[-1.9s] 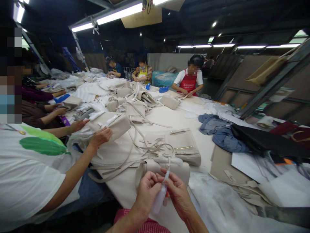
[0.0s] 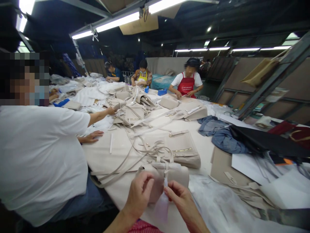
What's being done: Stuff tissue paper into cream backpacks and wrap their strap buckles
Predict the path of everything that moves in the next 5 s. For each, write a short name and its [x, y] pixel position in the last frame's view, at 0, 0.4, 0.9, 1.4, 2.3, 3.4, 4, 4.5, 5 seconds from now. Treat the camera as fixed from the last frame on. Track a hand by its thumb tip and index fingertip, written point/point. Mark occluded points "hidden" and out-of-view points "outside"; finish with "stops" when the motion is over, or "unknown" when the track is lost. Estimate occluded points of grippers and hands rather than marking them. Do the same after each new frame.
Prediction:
cream backpack with wrapped handle: [164, 178] [163, 181] [166, 200] [173, 188] [166, 177] stops
small white tissue piece: [162, 204] [159, 186] [174, 211] [190, 167] hidden hidden hidden hidden hidden
left hand: [152, 180]/[155, 181] [158, 168]/[170, 157] [175, 176]/[187, 173] [180, 165]/[179, 156] [151, 180]/[150, 178] [155, 179]/[157, 179] [155, 180]/[158, 182] stops
right hand: [164, 187]/[165, 194] [175, 197]/[171, 192] [194, 209]/[189, 201] [196, 212]/[186, 202] [163, 184]/[162, 187] [198, 231]/[195, 230] outside [225, 220]/[221, 221] [222, 219]/[221, 224]

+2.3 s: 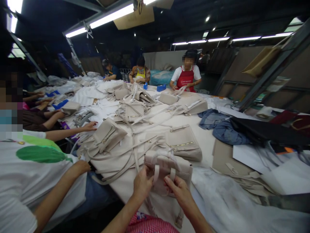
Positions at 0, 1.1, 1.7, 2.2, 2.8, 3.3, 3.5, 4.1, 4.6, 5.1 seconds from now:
small white tissue piece: hidden hidden hidden hidden hidden hidden [226, 206] [227, 204] [203, 203] [161, 196]
left hand: [154, 175]/[153, 172] [158, 173]/[159, 173] [158, 174]/[160, 175] [158, 174]/[159, 176] [158, 174]/[160, 176] [157, 174]/[159, 176] [157, 174]/[159, 176] [158, 173]/[158, 175] [158, 173]/[157, 176] [156, 175]/[155, 177]
right hand: [166, 177]/[164, 180] [201, 220]/[198, 218] [228, 227]/[222, 224] [226, 208]/[223, 209] [223, 207]/[223, 212] [223, 196]/[232, 207] [226, 195]/[229, 202] [225, 202]/[228, 207] [213, 200]/[203, 198] [162, 193]/[162, 202]

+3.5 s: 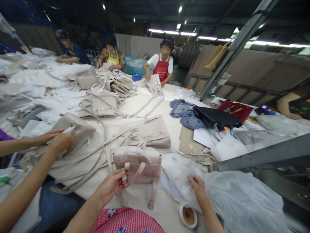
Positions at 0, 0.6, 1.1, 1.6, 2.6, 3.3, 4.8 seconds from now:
small white tissue piece: [186, 181] [186, 181] [167, 188] [127, 195] [123, 194] [120, 187] [121, 182]
left hand: [126, 172]/[128, 173] [127, 171]/[127, 173] [126, 171]/[126, 174] [125, 173]/[124, 176] [122, 183]/[122, 181] [116, 181]/[115, 182] [121, 179]/[120, 181]
right hand: [187, 172]/[188, 177] [184, 181]/[187, 183] [175, 184]/[168, 183] [127, 194]/[128, 202] [122, 188]/[129, 190] [123, 185]/[124, 178] [122, 176]/[122, 177]

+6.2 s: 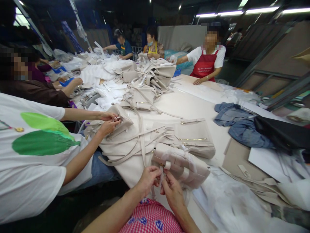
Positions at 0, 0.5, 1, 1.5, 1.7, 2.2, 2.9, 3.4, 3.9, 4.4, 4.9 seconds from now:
cream backpack with wrapped handle: [180, 166] [180, 167] [179, 165] [171, 160] [169, 158] [167, 154] [178, 167] [183, 164] stops
small white tissue piece: [161, 177] [160, 181] [159, 178] [161, 172] [161, 171] [164, 168] [155, 171] [159, 170] [158, 169] [158, 171] [158, 172]
left hand: [164, 171]/[161, 176] [164, 170]/[161, 176] [164, 170]/[161, 175] [167, 166]/[161, 170] [168, 166]/[163, 169] [171, 166]/[166, 166] [162, 170]/[158, 173] [159, 169]/[159, 169] [159, 168]/[160, 168] [158, 170]/[158, 167] [159, 169]/[155, 168]
right hand: [161, 177]/[160, 170] [162, 168]/[160, 174] [163, 167]/[161, 173] [203, 206]/[194, 206] outside outside [158, 176]/[161, 181] [162, 169]/[163, 175] [160, 166]/[160, 173] [159, 169]/[161, 171] [160, 167]/[156, 169]

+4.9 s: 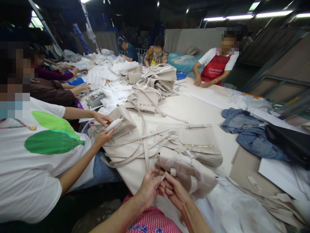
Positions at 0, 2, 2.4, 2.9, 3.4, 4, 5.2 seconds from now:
cream backpack with wrapped handle: [187, 173] [148, 89] stops
cream backpack with gold zipper: [200, 143] [200, 143] [200, 143] [202, 142] [209, 150] [207, 146] [213, 102]
cream backpack with gold clasp: hidden [166, 135] [166, 135] [167, 135] [175, 155] [174, 159] [188, 173]
left hand: [163, 176]/[159, 173] [156, 131]/[158, 126] [158, 159]/[161, 158] [154, 148]/[155, 148] [165, 162]/[169, 162] [160, 160]/[162, 159] [179, 152]/[177, 151]
right hand: [164, 173]/[160, 175] [195, 174]/[191, 175] [178, 147]/[175, 144] [178, 144]/[175, 144] [192, 163]/[187, 162] [180, 151]/[179, 153] [215, 219]/[210, 205]

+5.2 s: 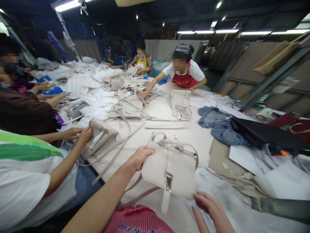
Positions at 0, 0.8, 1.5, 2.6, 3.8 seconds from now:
left hand: [158, 151]/[157, 151] [151, 152]/[145, 146] [169, 196]/[158, 183] [162, 184]/[160, 189] [163, 182]/[162, 188]
right hand: [192, 206]/[188, 195] [179, 178]/[178, 167] [177, 186]/[169, 176] [178, 188]/[173, 176] [176, 187]/[171, 176]

